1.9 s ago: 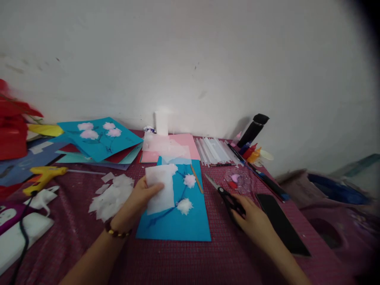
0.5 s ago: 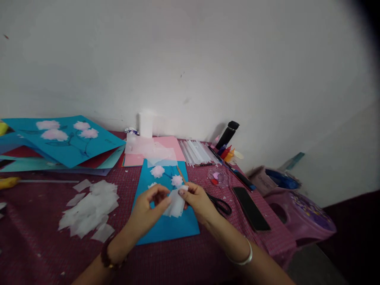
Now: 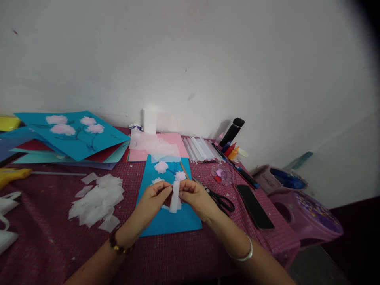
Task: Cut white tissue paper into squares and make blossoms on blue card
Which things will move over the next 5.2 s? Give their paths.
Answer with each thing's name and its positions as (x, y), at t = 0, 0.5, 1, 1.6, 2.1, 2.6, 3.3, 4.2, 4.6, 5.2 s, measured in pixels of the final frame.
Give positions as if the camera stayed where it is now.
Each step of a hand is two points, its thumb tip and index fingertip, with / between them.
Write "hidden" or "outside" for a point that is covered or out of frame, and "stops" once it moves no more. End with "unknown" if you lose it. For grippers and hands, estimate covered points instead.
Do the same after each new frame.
black-handled scissors: (218, 199) (218, 199) (218, 199) (218, 199) (215, 201) (219, 212) (313, 238) hidden (295, 178) (226, 171)
white tissue paper sheet: (175, 196) (165, 189) (156, 184) (165, 188) (154, 175) (143, 167) (175, 153) (173, 149) (171, 152) (171, 155)
white tissue paper piece: hidden (183, 180) (188, 179) (194, 179) stops
left hand: (174, 187)/(174, 193) (165, 186)/(165, 187) (153, 180)/(153, 183) (165, 178)/(171, 179) (146, 169)/(151, 166) (135, 163)/(138, 160) (169, 129)/(176, 128) (180, 137)/(178, 126) (182, 146)/(179, 138) (173, 140)/(171, 138)
right hand: (176, 195)/(177, 192) (189, 176)/(190, 176) (189, 181)/(187, 167) (176, 189)/(177, 187) (222, 210)/(215, 196) (245, 239)/(214, 199) (218, 217)/(191, 185) (213, 200)/(185, 173) (209, 195)/(184, 171) (190, 191)/(180, 172)

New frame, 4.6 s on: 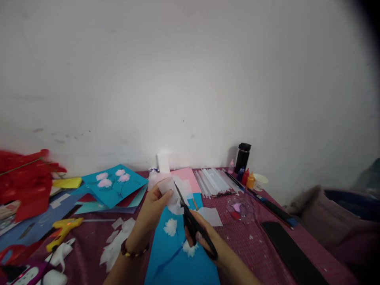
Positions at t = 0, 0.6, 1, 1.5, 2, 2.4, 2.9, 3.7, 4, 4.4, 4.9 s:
black-handled scissors: (191, 220) (188, 213) (188, 208) (186, 213) (166, 257) (212, 222) (250, 203) (241, 223) (228, 233) (208, 235) (200, 236)
white tissue paper sheet: (172, 194) (174, 197) (174, 210) (172, 214) (146, 245) (153, 206) (150, 220) stops
white tissue paper piece: (210, 216) (210, 216) (210, 216) (210, 216) (210, 216) (210, 216) (204, 217) (162, 211) (125, 216) (137, 227) (140, 210)
left hand: (175, 190)/(175, 182) (170, 185)/(170, 183) (178, 193)/(176, 199) (175, 196)/(172, 202) (148, 229)/(145, 237) (159, 207)/(158, 199) (200, 213)/(189, 224) (153, 197)/(166, 188) (127, 197)/(145, 178) (138, 226)/(142, 215) (140, 198)/(137, 187)
right hand: (197, 236)/(182, 211) (189, 233)/(184, 212) (197, 234)/(184, 214) (191, 236)/(180, 219) (193, 257)/(169, 254) (231, 230)/(213, 221) (244, 211)/(232, 206) (213, 233)/(202, 218) (203, 240)/(193, 225) (190, 244)/(183, 232) (190, 253)/(181, 234)

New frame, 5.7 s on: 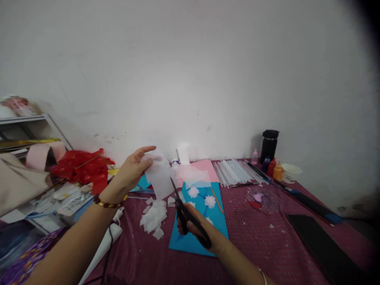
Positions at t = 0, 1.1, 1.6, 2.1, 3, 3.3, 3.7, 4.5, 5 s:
black-handled scissors: (183, 213) (186, 212) (189, 210) (188, 209) (189, 209) (189, 211) (190, 208) (189, 209) (184, 216)
white tissue paper piece: (160, 174) (172, 176) (174, 178) (177, 180) (181, 182) (181, 182) (181, 187) (180, 188) (169, 198)
left hand: (156, 162)/(156, 148) (163, 167)/(163, 154) (168, 172)/(169, 159) unknown
right hand: (189, 226)/(178, 209) (186, 223)/(181, 209) (191, 223)/(183, 208) (191, 222)/(183, 209) (186, 222)/(185, 208) (186, 222)/(185, 209) (192, 217)/(185, 208) (190, 216)/(185, 212) (185, 222)/(181, 223)

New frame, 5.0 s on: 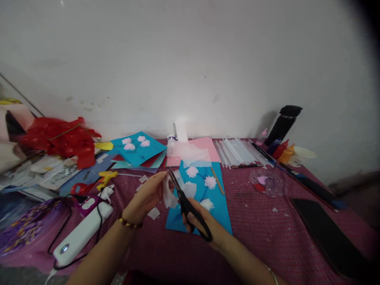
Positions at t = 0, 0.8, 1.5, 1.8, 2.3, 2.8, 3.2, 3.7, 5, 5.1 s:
black-handled scissors: (185, 203) (204, 188) (208, 190) (208, 191) (179, 216) (161, 212) stops
white tissue paper piece: (170, 192) (177, 225) (178, 173) (184, 157) (160, 174) (147, 189) (146, 189) (135, 185) (140, 186) (141, 186)
left hand: (171, 174)/(169, 178) (172, 215)/(176, 210) (176, 160)/(171, 163) (181, 158)/(180, 157) (158, 177)/(155, 178) (145, 192)/(143, 187) (143, 192)/(141, 190) (129, 188)/(126, 190) (135, 186)/(131, 187) (137, 187)/(133, 187)
right hand: (187, 213)/(181, 209) (206, 196)/(201, 191) (213, 199)/(202, 186) (212, 200)/(200, 189) (178, 225)/(174, 219) (154, 219)/(158, 212) (155, 217)/(158, 214) (156, 220)/(156, 224) (162, 213)/(158, 220) (161, 215)/(157, 221)

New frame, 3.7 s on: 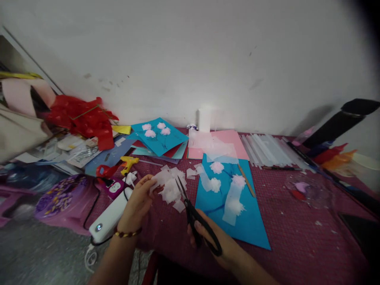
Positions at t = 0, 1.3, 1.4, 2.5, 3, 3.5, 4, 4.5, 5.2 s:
black-handled scissors: (192, 212) (191, 209) (190, 210) (190, 207) (189, 210) (189, 209) (200, 212) (219, 218) (192, 220)
white tissue paper sheet: (191, 173) (191, 173) (191, 173) (191, 173) (191, 173) (191, 173) (191, 173) (189, 166) (171, 183)
white tissue paper piece: (163, 177) (169, 179) (169, 179) (169, 182) (174, 182) (174, 182) hidden hidden hidden
left hand: (158, 180)/(154, 182) (164, 178)/(159, 178) (165, 179)/(161, 179) (166, 182)/(163, 183) (175, 181)/(171, 178) (175, 181)/(172, 178) (176, 174)/(176, 172) (194, 164)/(192, 166) (175, 183)/(168, 185)
right hand: (194, 221)/(188, 221) (197, 213)/(188, 216) (196, 215)/(187, 218) (193, 213)/(187, 218) (193, 215)/(185, 220) (193, 211)/(187, 218) (213, 220)/(194, 226) (229, 227)/(215, 235) (198, 229)/(189, 230)

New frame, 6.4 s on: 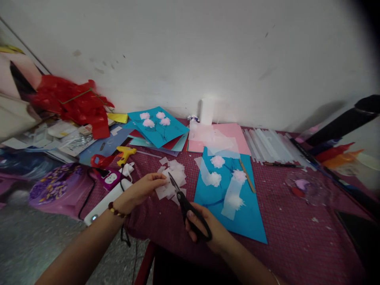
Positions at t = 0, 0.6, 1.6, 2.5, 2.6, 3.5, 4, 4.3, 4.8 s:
black-handled scissors: (185, 205) (192, 205) (190, 200) (194, 205) (194, 207) (197, 216) (201, 211) (198, 212) (196, 223)
left hand: (169, 183)/(169, 184) (157, 162)/(155, 161) (165, 163)/(163, 164) (168, 160)/(182, 160) (166, 159)/(180, 159) unknown
right hand: (186, 210)/(184, 216) (198, 217)/(189, 217) (199, 205)/(185, 211) (207, 214)/(188, 217) (208, 216)/(189, 220) (208, 228)/(191, 228) (212, 222)/(192, 215) (207, 224)/(190, 217) (189, 232)/(186, 211)

